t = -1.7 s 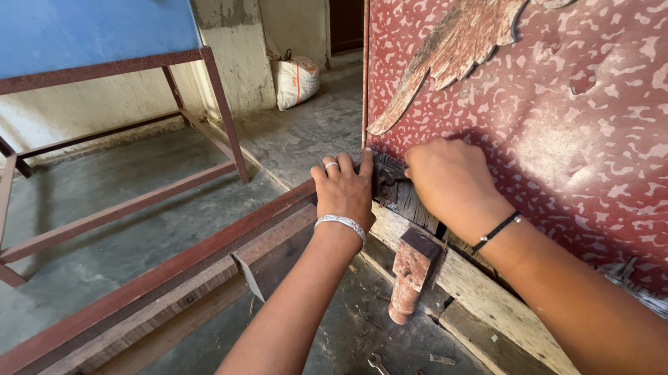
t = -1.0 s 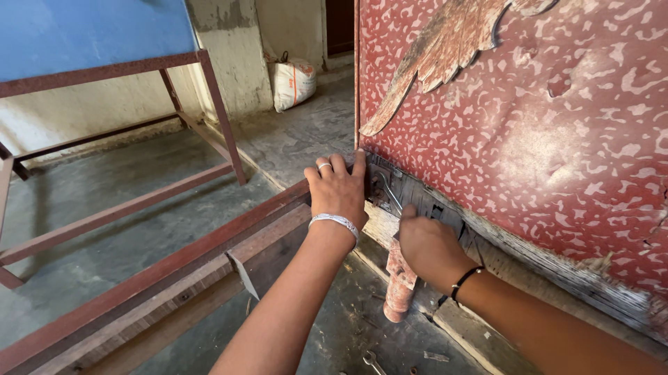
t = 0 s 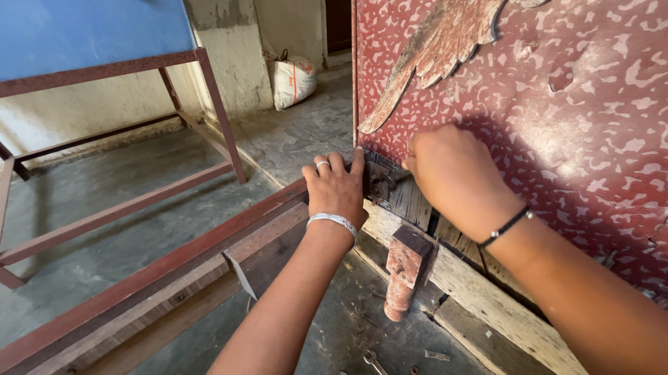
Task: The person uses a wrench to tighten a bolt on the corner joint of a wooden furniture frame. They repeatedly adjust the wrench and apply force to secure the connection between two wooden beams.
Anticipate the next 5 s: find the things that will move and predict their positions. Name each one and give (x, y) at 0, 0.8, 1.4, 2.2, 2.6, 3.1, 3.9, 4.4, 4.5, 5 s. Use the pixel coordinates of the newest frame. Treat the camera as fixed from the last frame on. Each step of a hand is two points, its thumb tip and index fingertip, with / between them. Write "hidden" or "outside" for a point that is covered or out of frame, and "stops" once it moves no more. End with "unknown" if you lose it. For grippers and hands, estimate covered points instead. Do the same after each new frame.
silver open-end wrench: (401, 174) (390, 155) (398, 190) (394, 216) (380, 331) (380, 331) (380, 331) (360, 315) (361, 311) (375, 312)
left hand: (353, 201)/(357, 149) (352, 202)/(355, 147) (358, 208)/(357, 146) (354, 199)/(356, 146) (354, 197)/(357, 146) (379, 287)/(388, 243) (356, 346)/(369, 317) (358, 348)/(369, 321) (357, 348)/(369, 320) (356, 345)/(356, 347)
right hand: (407, 161)/(423, 164) (413, 142)/(413, 145) (426, 223)/(427, 229) (426, 227)/(427, 231) (379, 285)/(392, 283) (375, 318)/(376, 301) (382, 343)/(388, 340) (382, 350)/(384, 329) (380, 350)/(383, 327) (372, 342)/(372, 338)

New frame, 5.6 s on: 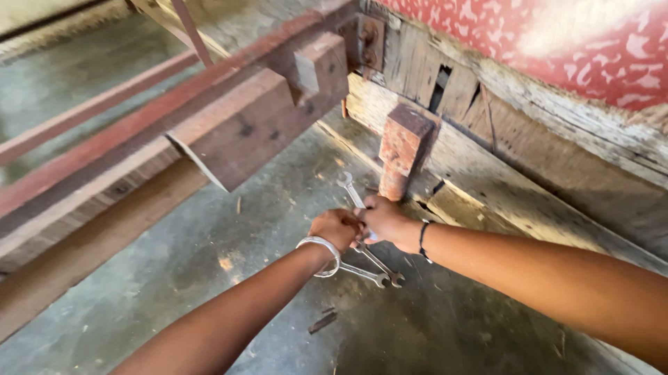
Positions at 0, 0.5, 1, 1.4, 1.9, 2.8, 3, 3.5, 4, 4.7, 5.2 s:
silver open-end wrench: (357, 202) (358, 168) outside outside outside outside outside outside outside (354, 4) outside
left hand: (358, 224)/(359, 225) (343, 153)/(343, 150) (363, 60)/outside (351, 77)/outside (350, 82)/outside (349, 85)/outside stops
right hand: (356, 211)/(356, 218) (389, 180)/(389, 191) outside outside outside outside outside outside (414, 103)/(420, 105) (390, 131)/(411, 134) outside

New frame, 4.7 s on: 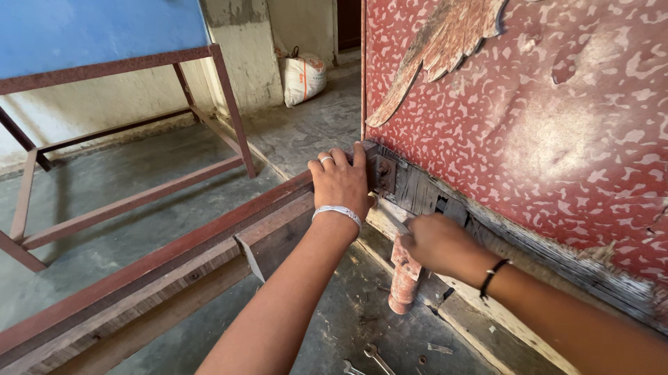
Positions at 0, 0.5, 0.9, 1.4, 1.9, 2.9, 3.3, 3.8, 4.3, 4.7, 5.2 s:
silver open-end wrench: (395, 221) (405, 161) (396, 154) (399, 145) (394, 146) (384, 159) (390, 175) (394, 191) (394, 180) (394, 159) (389, 153)
right hand: (400, 240)/(418, 243) (414, 150)/(418, 151) (406, 135)/(409, 132) (412, 125)/(412, 124) (401, 121)/(403, 125) (399, 133)/(405, 125) (405, 203)/(406, 209) (405, 216)/(409, 225) (420, 197)/(422, 203) (400, 153)/(423, 142) (389, 138)/(400, 120)

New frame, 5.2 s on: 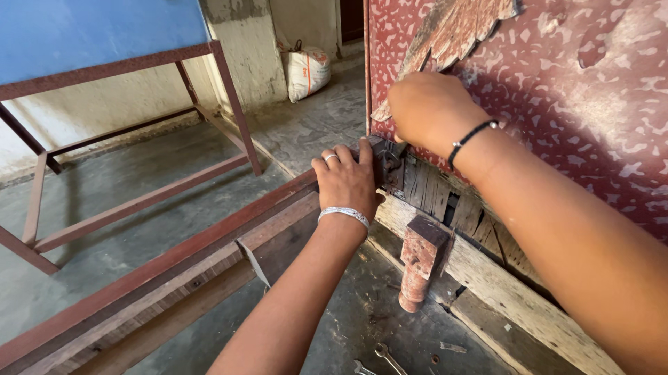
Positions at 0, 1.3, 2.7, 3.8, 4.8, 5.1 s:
silver open-end wrench: (400, 149) (403, 168) (411, 178) (404, 170) (409, 171) (410, 155)
right hand: (400, 132)/(412, 113) (425, 175)/(429, 181) (430, 191)/(439, 195) (426, 189)/(428, 195) (425, 180)/(437, 184) (421, 154)/(447, 146)

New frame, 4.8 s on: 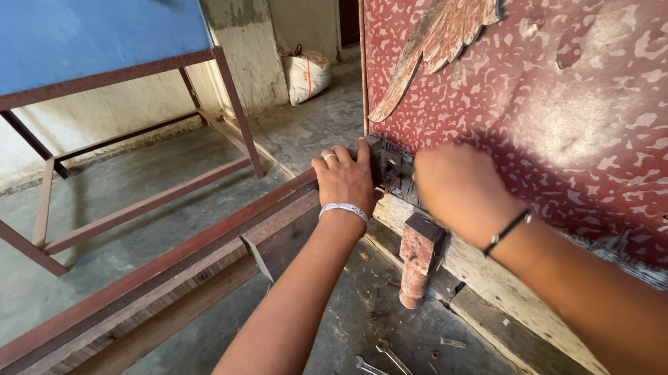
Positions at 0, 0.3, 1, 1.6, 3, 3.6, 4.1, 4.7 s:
silver open-end wrench: (404, 169) (404, 153) (397, 147) (384, 144) (407, 189) (405, 146) (395, 135) (390, 140)
right hand: (419, 177)/(431, 181) (415, 153)/(439, 144) (411, 127)/(420, 120) (377, 121)/(378, 112) (429, 224)/(429, 228) (416, 126)/(435, 130) (397, 112)/(408, 108) (391, 100)/(389, 99)

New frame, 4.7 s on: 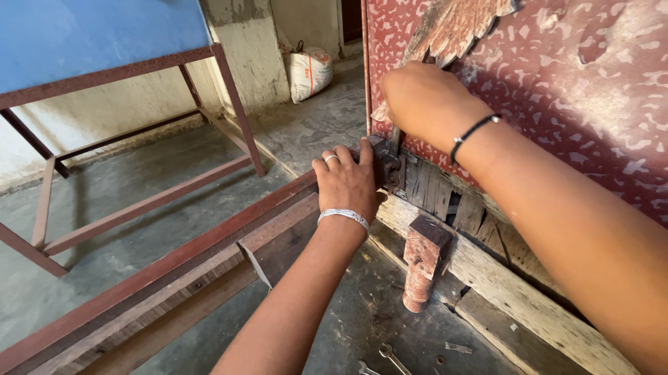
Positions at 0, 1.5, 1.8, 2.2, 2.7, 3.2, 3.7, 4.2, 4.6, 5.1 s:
silver open-end wrench: (396, 141) (418, 171) (417, 143) (407, 141) (387, 140) (403, 178) (409, 190) (385, 293) stops
left hand: (382, 196)/(361, 136) (381, 193)/(362, 137) (382, 195)/(361, 136) (381, 196)/(361, 137) (380, 194)/(360, 135) (381, 196)/(361, 138) (381, 194)/(361, 136) (381, 194)/(362, 135) (392, 200)/(396, 162) (372, 296)/(379, 267)
right hand: (397, 99)/(395, 98) (453, 173)/(457, 179) (436, 130)/(462, 135) (434, 116)/(438, 118) (382, 105)/(382, 104) (440, 191)/(444, 200) (430, 228)/(432, 234) (409, 213)/(427, 215) (396, 247)/(407, 256) (394, 300)/(403, 296)

